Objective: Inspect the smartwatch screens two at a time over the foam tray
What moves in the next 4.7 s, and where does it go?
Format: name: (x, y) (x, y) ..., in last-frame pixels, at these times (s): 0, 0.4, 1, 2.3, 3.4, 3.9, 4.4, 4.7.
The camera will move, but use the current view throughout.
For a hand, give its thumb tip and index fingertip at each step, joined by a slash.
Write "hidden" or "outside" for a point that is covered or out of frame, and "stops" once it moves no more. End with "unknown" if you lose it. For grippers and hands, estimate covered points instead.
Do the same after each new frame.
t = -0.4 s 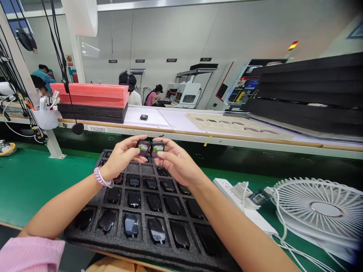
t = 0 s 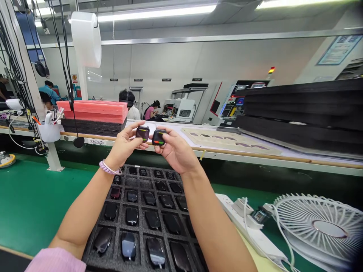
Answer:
dark smartwatch body: (142, 133) (142, 135) (141, 135) (142, 135) (143, 136) (132, 140) (124, 144) (134, 174)
dark smartwatch body: (159, 138) (159, 138) (160, 138) (159, 140) (161, 140) (170, 145) (178, 151) (148, 176)
right hand: (161, 134)/(158, 129) (159, 146)/(158, 128) (158, 146)/(159, 128) (159, 147)/(158, 131) (160, 143)/(160, 132) unknown

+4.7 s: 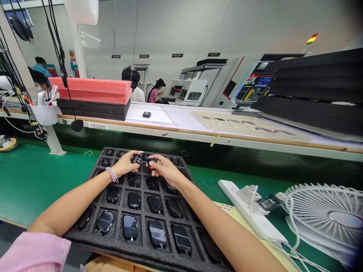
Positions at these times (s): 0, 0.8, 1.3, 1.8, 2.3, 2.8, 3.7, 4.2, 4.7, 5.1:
dark smartwatch body: (166, 172) (166, 172) (173, 168) (131, 154) (133, 162) (133, 162) (134, 163) stops
dark smartwatch body: (182, 174) (182, 174) (180, 170) (142, 161) (140, 166) (142, 164) (143, 165) stops
left hand: (139, 165)/(141, 154) (147, 164)/(147, 157) (171, 173)/(168, 167) (141, 157)/(140, 153) (137, 168)/(138, 154) (137, 170)/(138, 156) (138, 170)/(139, 159) (137, 170)/(138, 159) (138, 173)/(139, 162) (138, 173)/(139, 163)
right hand: (148, 163)/(148, 157) (169, 158)/(166, 152) (176, 172)/(178, 171) (148, 157)/(144, 155) (147, 173)/(141, 163) (149, 174)/(142, 164) (150, 175)/(142, 165) stops

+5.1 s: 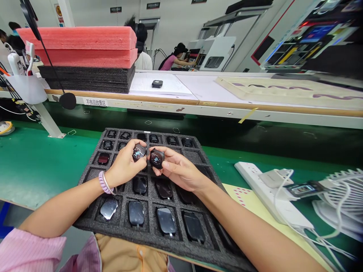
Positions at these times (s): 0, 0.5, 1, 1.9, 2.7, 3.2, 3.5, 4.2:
left hand: (144, 159)/(145, 146) (146, 159)/(146, 148) (147, 159)/(146, 147) (146, 149)/(145, 141) (146, 156)/(146, 146) (148, 157)/(147, 147) (148, 158)/(146, 144) (144, 155)/(142, 146)
right hand: (163, 163)/(152, 150) (162, 164)/(152, 152) (162, 164)/(151, 151) (160, 154)/(154, 146) (159, 158)/(155, 146) (160, 163)/(154, 147) (162, 161)/(155, 145) (160, 164)/(154, 145)

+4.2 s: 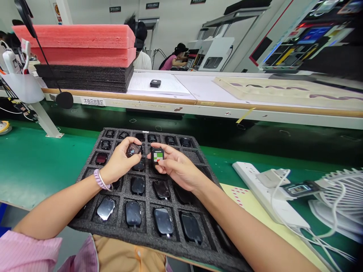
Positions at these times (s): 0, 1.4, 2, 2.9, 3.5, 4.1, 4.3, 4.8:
dark smartwatch body: (133, 150) (134, 152) (134, 151) (137, 151) (140, 153) (141, 152) (141, 152) (143, 155)
right hand: (157, 164)/(151, 145) (156, 164)/(150, 146) (156, 164)/(149, 146) (155, 163)/(150, 146) (157, 162)/(154, 148) (157, 163)/(153, 148) (156, 164)/(153, 148) (158, 155)/(155, 149)

